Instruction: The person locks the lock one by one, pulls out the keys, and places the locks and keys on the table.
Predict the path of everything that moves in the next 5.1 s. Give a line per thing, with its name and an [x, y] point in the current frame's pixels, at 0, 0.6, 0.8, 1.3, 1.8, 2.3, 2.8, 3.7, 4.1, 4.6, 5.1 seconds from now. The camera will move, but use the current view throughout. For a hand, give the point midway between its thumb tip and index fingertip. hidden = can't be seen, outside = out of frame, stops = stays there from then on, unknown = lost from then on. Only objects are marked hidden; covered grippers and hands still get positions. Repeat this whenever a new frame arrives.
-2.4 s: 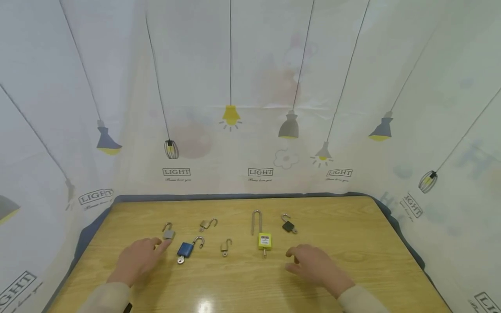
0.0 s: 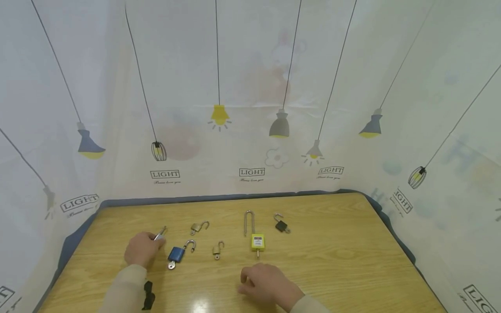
silver padlock: [160, 236] [159, 234] [161, 234] [182, 235] [210, 246] [224, 258] [228, 265] [231, 262] [238, 263] stops
left hand: [164, 236] [162, 232] [164, 231] [186, 231] [212, 242] [226, 253] [230, 258] [233, 256] [240, 258] stops
right hand: [242, 282] [243, 284] [242, 283] [241, 281] [239, 257] [238, 235] [235, 242] [238, 242] stops

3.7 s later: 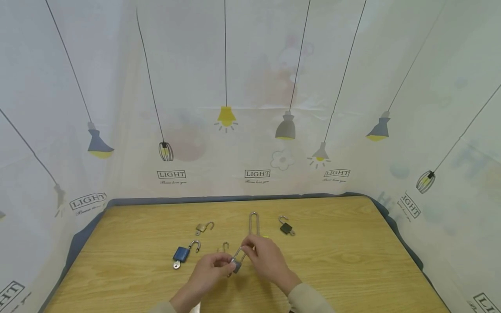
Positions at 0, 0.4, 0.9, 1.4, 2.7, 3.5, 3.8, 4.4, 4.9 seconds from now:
silver padlock: [236, 263] [243, 264] [245, 262] [246, 263] [245, 256] [245, 256] [245, 255] stops
left hand: [238, 257] [244, 259] [247, 257] [247, 257] [245, 248] stops
right hand: [243, 243] [244, 242] [244, 245] [244, 244] [244, 260] [244, 261] [245, 262] [244, 263] [242, 270]

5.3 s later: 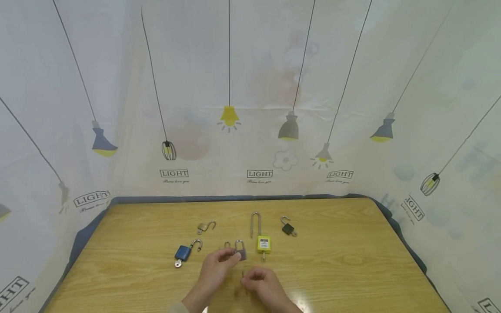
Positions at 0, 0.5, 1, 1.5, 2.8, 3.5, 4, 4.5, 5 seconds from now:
silver padlock: [240, 251] [223, 258] [201, 274] [192, 280] stops
small silver key: [243, 277] [241, 284] [236, 290] [232, 289] [223, 293] [193, 303] [190, 300] stops
left hand: [240, 246] [225, 252] [204, 268] [195, 274] [192, 276] [177, 260] [176, 261] [176, 261] [177, 256]

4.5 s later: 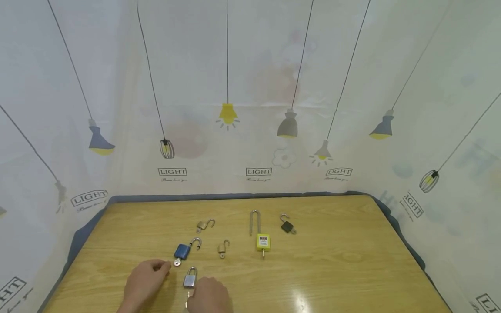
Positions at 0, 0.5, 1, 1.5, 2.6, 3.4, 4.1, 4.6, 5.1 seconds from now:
blue padlock: [183, 250] [183, 250] [184, 251] [185, 250] [186, 249] [187, 244] [216, 249] [229, 258] [232, 262]
round-headed silver key: [178, 262] [178, 262] hidden hidden hidden hidden hidden hidden [224, 275]
left hand: [175, 260] [176, 255] [181, 244] [186, 248] [189, 250] [191, 241] [221, 245] [234, 253] [236, 256]
right hand: [198, 297] [217, 285] [253, 265] [268, 258] [272, 261] [269, 263] [263, 253] [253, 240] [249, 244]

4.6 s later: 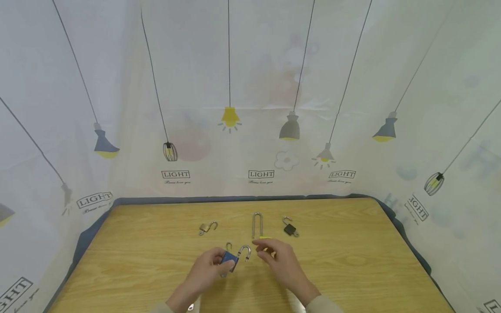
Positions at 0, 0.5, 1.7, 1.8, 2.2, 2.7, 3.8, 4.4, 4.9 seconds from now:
blue padlock: [231, 260] [234, 264] [242, 267] [242, 267] [244, 267] [247, 267] [249, 267] [244, 264] [242, 258]
round-headed silver key: hidden [226, 277] [235, 281] [235, 281] [237, 281] [242, 282] [245, 283] [242, 279] [243, 273]
left hand: [236, 255] [238, 258] [246, 265] [246, 265] [249, 264] [252, 263] [254, 263] [249, 258] [247, 253]
right hand: [255, 243] [251, 246] [248, 247] [248, 247] [249, 250] [251, 251] [251, 249] [257, 253] [250, 270]

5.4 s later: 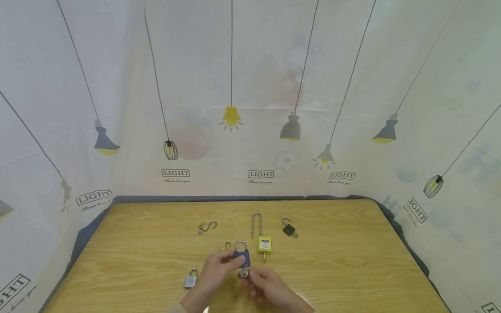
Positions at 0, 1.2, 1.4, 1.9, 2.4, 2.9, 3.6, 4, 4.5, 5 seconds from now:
blue padlock: [242, 256] [243, 258] [244, 258] [242, 257] [242, 257] [241, 255] [239, 253] [231, 252] [214, 255] [212, 268]
left hand: [246, 251] [247, 253] [247, 252] [245, 251] [246, 252] [244, 249] [242, 248] [234, 246] [219, 251] [216, 264]
right hand: [245, 268] [243, 268] [243, 267] [242, 265] [242, 265] [242, 267] [240, 275] [240, 277] [243, 274] [245, 270]

